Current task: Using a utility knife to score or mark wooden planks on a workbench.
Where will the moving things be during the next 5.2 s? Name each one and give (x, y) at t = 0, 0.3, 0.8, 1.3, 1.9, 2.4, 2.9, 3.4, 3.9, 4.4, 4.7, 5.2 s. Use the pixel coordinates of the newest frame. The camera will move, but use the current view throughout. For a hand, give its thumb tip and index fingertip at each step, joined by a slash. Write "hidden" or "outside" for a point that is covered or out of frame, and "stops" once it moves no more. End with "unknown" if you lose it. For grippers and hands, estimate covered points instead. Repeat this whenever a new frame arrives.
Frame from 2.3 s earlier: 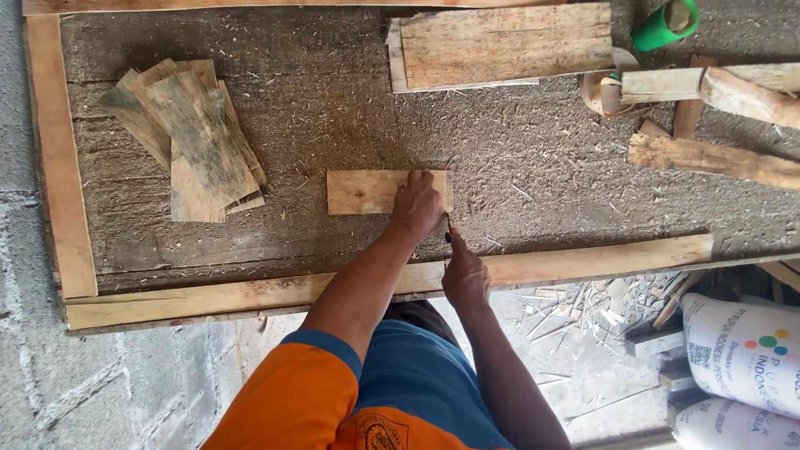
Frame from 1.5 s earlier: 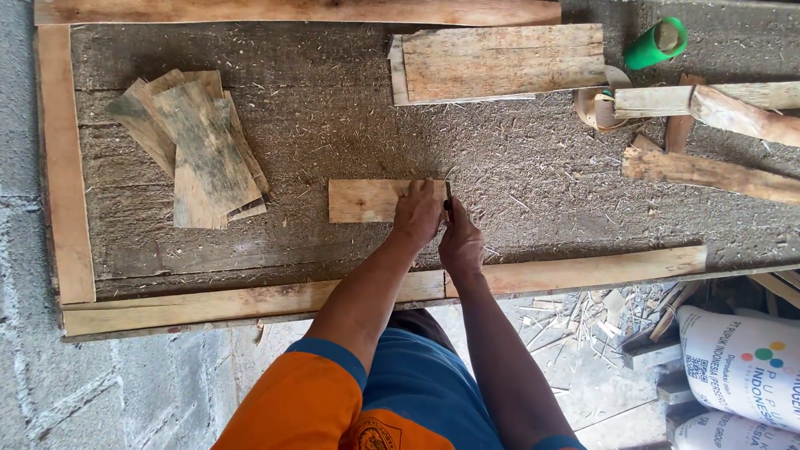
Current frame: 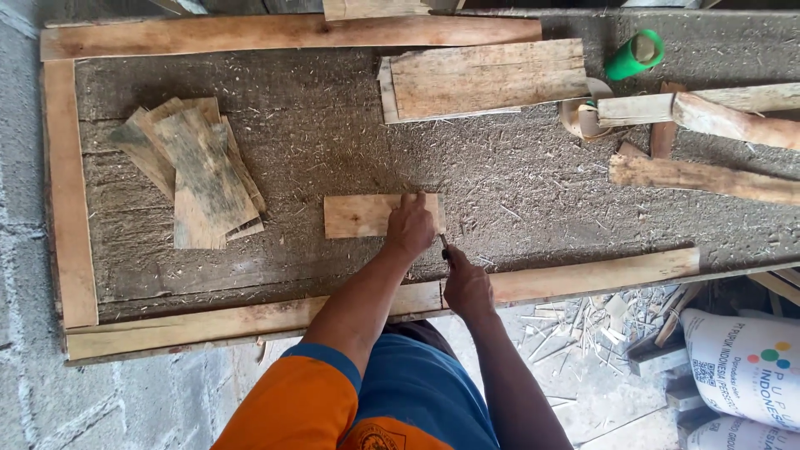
red utility knife: (446, 251) (446, 216) (442, 212) (441, 213) (445, 249) (446, 210) (444, 208) (447, 212) (451, 250) (444, 210) (444, 207) (449, 246)
left hand: (423, 225)/(415, 231) (428, 229)/(418, 230) (425, 227)/(416, 225) (420, 239)/(418, 230) (425, 227)/(419, 225) (429, 225)/(424, 221) (428, 224)/(425, 221) (424, 237)/(425, 229) (422, 225)/(416, 231) (427, 226)/(426, 220) (426, 233)/(423, 228) (423, 227)/(418, 228)
right hand: (453, 265)/(448, 247) (451, 232)/(449, 214) (446, 227)/(444, 208) (446, 224)/(439, 208) (454, 265)/(447, 244) (452, 224)/(451, 205) (448, 222)/(447, 207) (452, 223)/(445, 212) (459, 263)/(453, 245) (449, 225)/(447, 208) (449, 220)/(448, 204) (459, 259)/(447, 243)

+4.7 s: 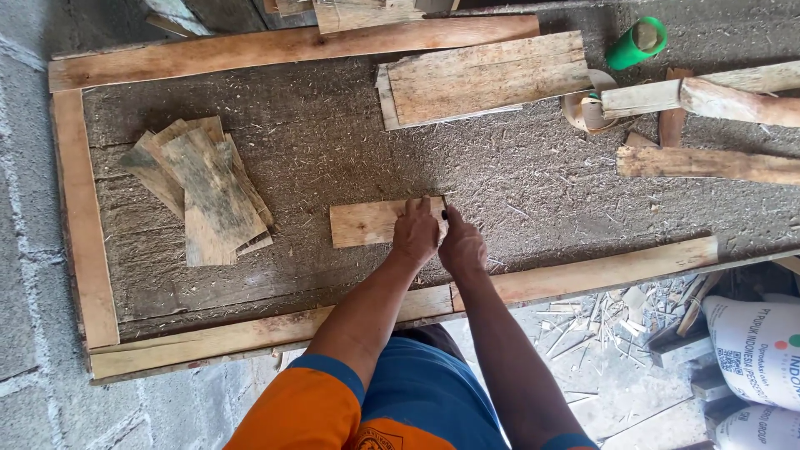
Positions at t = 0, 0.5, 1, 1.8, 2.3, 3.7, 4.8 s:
red utility knife: (445, 214) (451, 255) (500, 228) (515, 258) (513, 249) stops
small tan wooden template with a knot: (386, 222) (386, 222) (388, 229) (379, 278) (385, 270) (379, 273) (385, 249)
short mottled veneer rectangle: hidden hidden hidden (391, 227) (397, 225) (200, 194) (200, 194)
thin wood sliver: hidden (447, 219) (447, 219) hidden hidden (487, 208) hidden
left hand: (428, 241)/(425, 236) (425, 235)/(420, 237) (420, 242)/(423, 211) (351, 253)/(337, 235) (344, 243)/(330, 230) (335, 281)/(307, 270) (337, 274)/(331, 266)
right hand: (451, 228)/(449, 211) (461, 267)/(449, 251) (499, 242)/(508, 242) (480, 215)/(481, 207) (451, 220)/(453, 216) (479, 221)/(503, 197) (487, 246)/(491, 243)

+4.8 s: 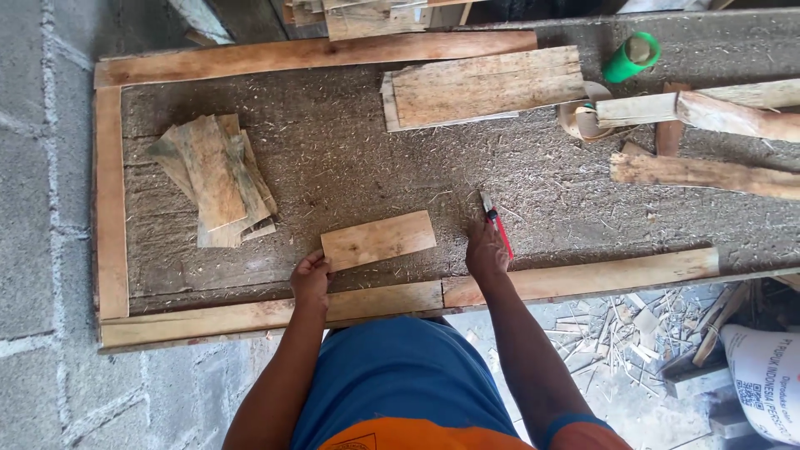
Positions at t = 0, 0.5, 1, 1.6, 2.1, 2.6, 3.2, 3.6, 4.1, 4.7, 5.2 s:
small tan wooden template with a knot: (379, 240) (410, 237) (429, 231) (429, 212) (430, 213) (430, 213) (430, 213) (430, 213) (431, 214) (425, 218) (433, 231)
long wooden veneer sheet: (488, 87) (488, 87) (488, 87) (488, 87) (485, 79) (486, 74) (525, 65) (458, 167) (410, 175) (404, 171) (390, 171)
left hand: (330, 258)/(325, 251) (361, 258)/(358, 247) (381, 261)/(378, 242) (395, 264)/(376, 222) (396, 265)/(375, 221) (397, 265)/(374, 222) (401, 224)/(392, 214) (368, 199)/(368, 185) (331, 214)/(323, 205) (328, 215)/(320, 205) (309, 212)/(303, 199)
right hand: (474, 234)/(478, 232) (587, 320)/(585, 322) (602, 290)/(630, 291) (522, 133)/(524, 115) (538, 105)/(529, 96) (550, 81)/(539, 86) (473, 173)/(474, 167) (421, 210)/(425, 208) (442, 231)/(440, 192) (439, 228)/(429, 193) (443, 249)/(444, 214)

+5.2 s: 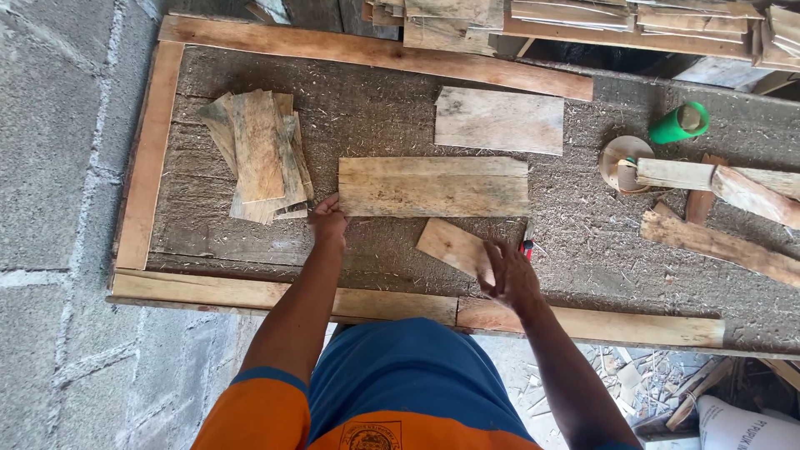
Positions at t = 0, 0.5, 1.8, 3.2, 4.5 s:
small tan wooden template with a knot: (469, 254) (505, 260) (422, 199) (427, 204) (430, 204)
long wooden veneer sheet: (434, 186) (453, 196) (470, 195) stops
left hand: (344, 210)/(340, 196) (364, 211)/(360, 196) (364, 212)/(361, 193) (373, 200)/(373, 200) (373, 203)/(359, 182)
right hand: (479, 274)/(486, 241) (522, 284)/(527, 247) (435, 221)/(431, 190) (476, 212)/(483, 215) (479, 213)/(485, 215)

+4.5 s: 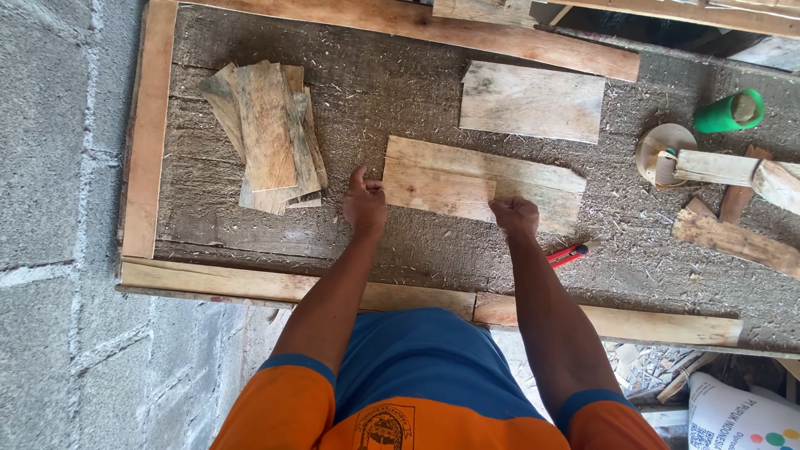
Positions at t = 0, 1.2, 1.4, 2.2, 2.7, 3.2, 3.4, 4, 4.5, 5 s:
red utility knife: (565, 256) (565, 256) (565, 256) (565, 256) (565, 256) (563, 252) (567, 252) (521, 214) (505, 203) (505, 202)
small tan wooden template with a knot: (439, 191) (441, 190) (442, 190) (448, 190) (452, 190) (462, 192) stops
left hand: (378, 189)/(363, 165) (379, 188)/(369, 165) (377, 188)/(370, 167) (382, 189)/(384, 173) (454, 226)/(468, 207) (460, 220)/(482, 203) (460, 223)/(482, 202) (457, 221)/(484, 203) (464, 219)/(483, 206) (456, 230)/(493, 211)
right hand: (491, 203)/(498, 205) (493, 205)/(499, 205) (492, 205)/(499, 205) (492, 207)/(498, 206) (487, 205)/(492, 205) (546, 245)/(587, 246) (555, 248)/(599, 250) (517, 230)/(524, 220) (497, 229)/(508, 197) (503, 225)/(503, 201)

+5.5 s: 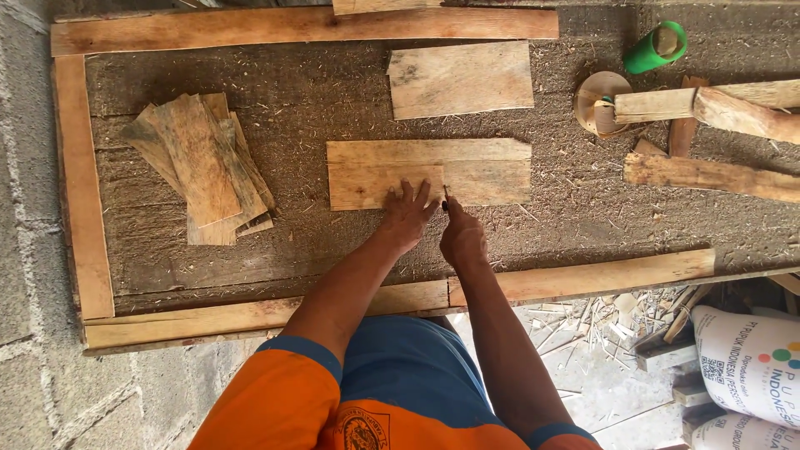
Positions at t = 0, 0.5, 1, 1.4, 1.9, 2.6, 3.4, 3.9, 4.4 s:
red utility knife: (446, 202) (448, 209) (447, 225) (455, 229) (447, 192) (446, 199) (447, 235) (449, 194) (447, 193)
left hand: (414, 226)/(439, 197) (416, 228)/(440, 199) (413, 222)/(441, 206) (409, 226)/(442, 207) (407, 231)/(444, 210) (409, 242)/(441, 210) (406, 247)/(441, 210) (405, 256)/(440, 212) (404, 254)/(441, 211)
right hand: (456, 224)/(448, 201) (458, 231)/(450, 206) (455, 252)/(451, 221) (459, 248)/(458, 224) (450, 214)/(453, 189) (453, 219)/(446, 195) (458, 254)/(449, 229) (454, 211)/(456, 190) (455, 210)/(450, 190)

